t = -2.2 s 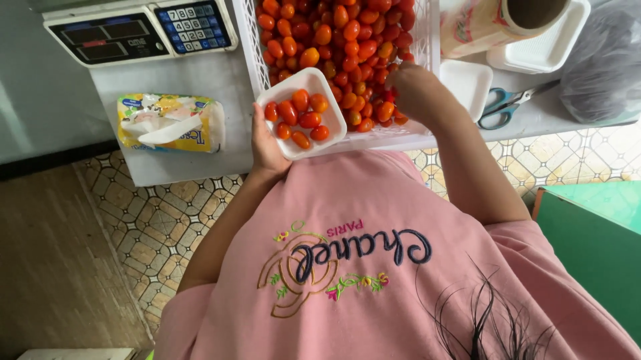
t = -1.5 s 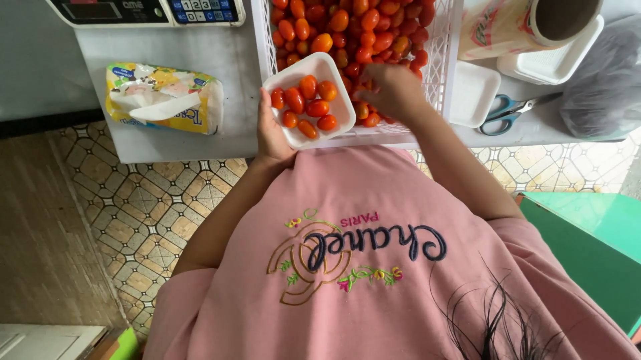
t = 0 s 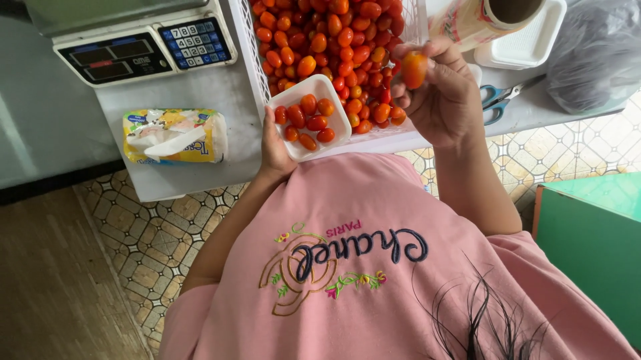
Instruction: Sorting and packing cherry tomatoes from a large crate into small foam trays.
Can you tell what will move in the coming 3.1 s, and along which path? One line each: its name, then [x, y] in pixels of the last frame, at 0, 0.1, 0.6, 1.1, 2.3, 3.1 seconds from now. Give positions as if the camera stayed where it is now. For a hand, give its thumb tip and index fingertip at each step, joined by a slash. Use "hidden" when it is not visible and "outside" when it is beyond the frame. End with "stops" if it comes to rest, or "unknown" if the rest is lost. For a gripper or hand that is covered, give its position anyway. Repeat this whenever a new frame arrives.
white foam tray with tomatoes: [309, 118] [309, 117] [309, 117] [309, 119] [305, 115] [286, 103]
orange oval cherry tomato: [414, 69] [406, 67] [416, 77] [443, 57] [317, 91] [294, 77]
left hand: [266, 105]/[301, 93] [266, 105]/[302, 94] [268, 102]/[301, 94] [268, 104]/[301, 94] [261, 102]/[298, 88] [240, 95]/[275, 84]
right hand: [421, 67]/[426, 54] [429, 65]/[417, 48] [437, 67]/[425, 64] [460, 60]/[426, 37] [329, 92]/[324, 88] [397, 71]/[396, 73]

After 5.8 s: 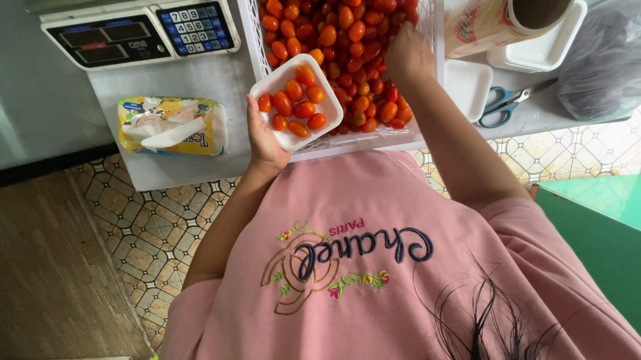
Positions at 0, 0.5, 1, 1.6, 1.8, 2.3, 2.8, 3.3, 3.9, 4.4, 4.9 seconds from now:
red cherry tomato: hidden hidden [401, 37] [380, 51] hidden hidden hidden hidden hidden hidden hidden
orange cherry tomato: hidden hidden hidden hidden hidden hidden hidden [357, 70] [381, 58] hidden hidden
right hand: [399, 56]/[403, 42] [400, 41]/[402, 31] [410, 51]/[405, 28] [394, 71]/[393, 55] [357, 70]/[349, 45] [381, 67]/[389, 50] [359, 45]/[367, 34] [362, 81]/[353, 65] [388, 71]/[374, 46] [381, 120]/[382, 107] [362, 67]/[371, 58]

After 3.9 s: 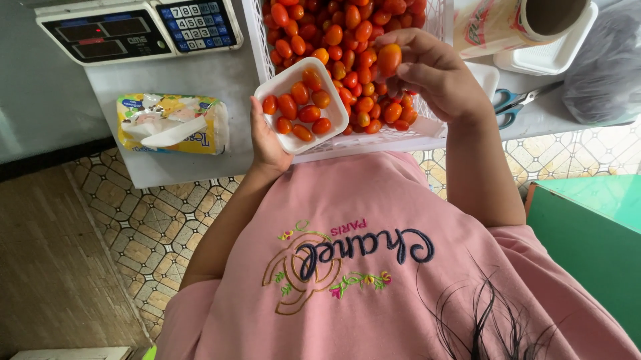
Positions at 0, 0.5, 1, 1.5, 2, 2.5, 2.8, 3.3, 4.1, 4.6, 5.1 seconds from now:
round orange-red cherry tomato: hidden hidden hidden [414, 71] [413, 96] [416, 108] [437, 93] hidden hidden hidden hidden
left hand: [251, 97]/[281, 77] [245, 86]/[281, 83] [252, 97]/[284, 77] [253, 98]/[285, 78] [251, 98]/[283, 76] [250, 99]/[283, 75] [249, 99]/[282, 75] [251, 97]/[285, 76] [250, 90]/[286, 76] [253, 96]/[285, 74] [252, 96]/[283, 74]
right hand: [396, 73]/[382, 47] [384, 120]/[385, 106] [366, 65]/[376, 55] [426, 77]/[410, 59] [418, 115]/[417, 82] [415, 128]/[429, 96] [431, 114]/[448, 85] [333, 75]/[336, 50] [400, 103]/[403, 91] [404, 83]/[400, 76] [410, 68]/[403, 59]

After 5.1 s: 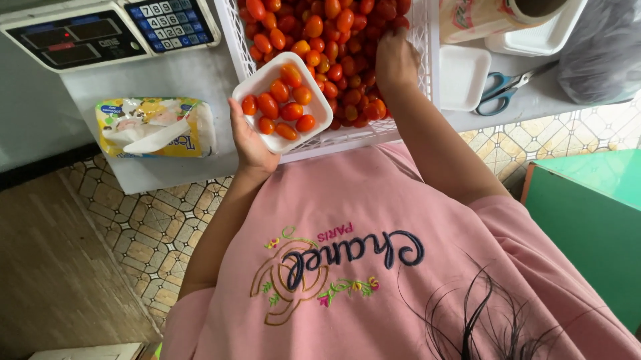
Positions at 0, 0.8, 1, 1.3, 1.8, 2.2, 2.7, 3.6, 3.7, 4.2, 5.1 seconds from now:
white foam tray with tomatoes: [281, 103] [283, 105] [283, 106] [286, 107] [289, 104] [291, 104] [290, 105] [300, 108] [301, 111] [286, 93] [317, 108]
orange oval cherry tomato: [290, 75] [293, 77] [293, 77] [298, 80] [300, 78] [304, 77] [305, 78] [312, 76] [314, 78] [303, 56] [341, 71]
plump orange cherry tomato: hidden [380, 73] [378, 76] [382, 82] [392, 74] [416, 65] [444, 72] [408, 82] [406, 84] [395, 49] [304, 65]
left hand: [230, 100]/[261, 74] [229, 105]/[258, 77] [231, 101]/[260, 74] [234, 97]/[280, 74] [238, 95]/[287, 73] [241, 93]/[288, 74] [241, 94]/[280, 73] [249, 86]/[303, 74] [250, 85]/[304, 80] [214, 72]/[253, 77] [242, 85]/[287, 63]
right hand: [397, 58]/[389, 48] [390, 64]/[370, 61] [386, 65]/[367, 61] [391, 99]/[383, 64] [402, 92]/[388, 50] [440, 75]/[392, 53] [459, 78]/[407, 71] [428, 93]/[407, 53] [427, 94]/[403, 56] [397, 83]/[403, 14] [316, 71]/[311, 50]

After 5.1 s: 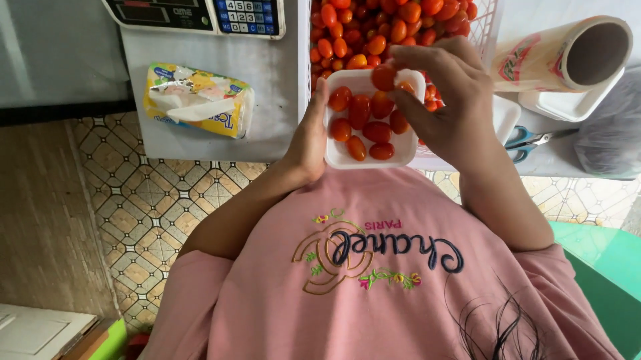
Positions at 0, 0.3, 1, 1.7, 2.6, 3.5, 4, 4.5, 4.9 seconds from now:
white foam tray with tomatoes: [373, 118] [363, 125] [318, 117] [335, 120] [339, 117] [340, 126] [352, 126] stops
orange oval cherry tomato: [405, 91] [384, 92] [343, 95] [360, 99] [364, 96] [365, 107] [378, 107] stops
plump orange cherry tomato: [385, 77] [359, 89] [307, 96] [324, 97] [328, 94] [329, 104] [342, 103] stops
elongated orange cherry tomato: hidden hidden hidden hidden hidden hidden [462, 93] [476, 110] [461, 125]
left hand: [319, 81]/[353, 72] [314, 87]/[360, 87] [269, 95]/[311, 82] [288, 91]/[334, 82] [288, 78]/[334, 82] [296, 96]/[342, 91] [310, 95]/[361, 95] [309, 99]/[358, 99] [312, 99]/[364, 100]
right hand: [392, 85]/[396, 67] [365, 89]/[359, 76] [443, 106]/[446, 79] [449, 90]/[444, 79] [369, 129]/[374, 112] [434, 68]/[443, 38] [474, 100]/[466, 82] [491, 115]/[471, 105] [463, 145]/[469, 110]

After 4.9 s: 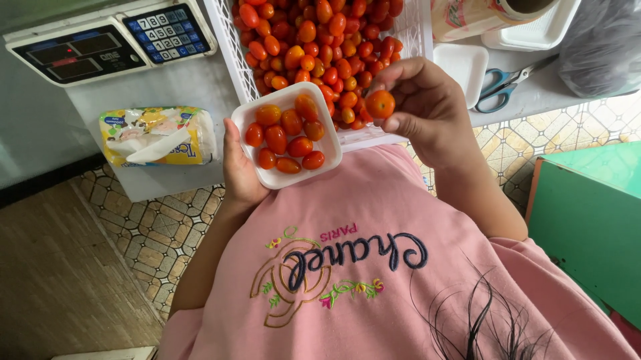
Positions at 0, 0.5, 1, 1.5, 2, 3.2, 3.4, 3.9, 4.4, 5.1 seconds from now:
white foam tray with tomatoes: [285, 135] [286, 135] [288, 136] [289, 136] [276, 138] [268, 120] [266, 114] [285, 111] [290, 117] [293, 123]
orange oval cherry tomato: [306, 107] [307, 107] [309, 107] [310, 109] [294, 108] [286, 92] [285, 85] [309, 83] [314, 90] [319, 94]
plump orange cherry tomato: [268, 114] [269, 114] [271, 115] [271, 116] [256, 119] [247, 100] [245, 94] [268, 88] [273, 95] [277, 99]
elongated orange cherry tomato: [380, 104] [381, 125] [388, 124] [390, 126] hidden hidden hidden hidden hidden hidden
large red cherry tomato: hidden hidden hidden hidden hidden hidden hidden [383, 69] [400, 70] [424, 54]
left hand: [227, 119]/[292, 99] [228, 118]/[293, 101] [229, 120]/[292, 101] [232, 121]/[293, 101] [208, 115]/[265, 102] [207, 101]/[258, 81] [203, 94]/[268, 78] [219, 89]/[274, 73] [230, 94]/[284, 79] [233, 96]/[287, 82]
right hand: [385, 125]/[385, 85] [373, 143]/[386, 113] [383, 145]/[377, 107] [395, 142]/[378, 115] [330, 113]/[329, 94] [400, 9]/outside [386, 17]/outside [402, 80]/[390, 50] [418, 69]/[389, 69] [436, 55]/[403, 65]

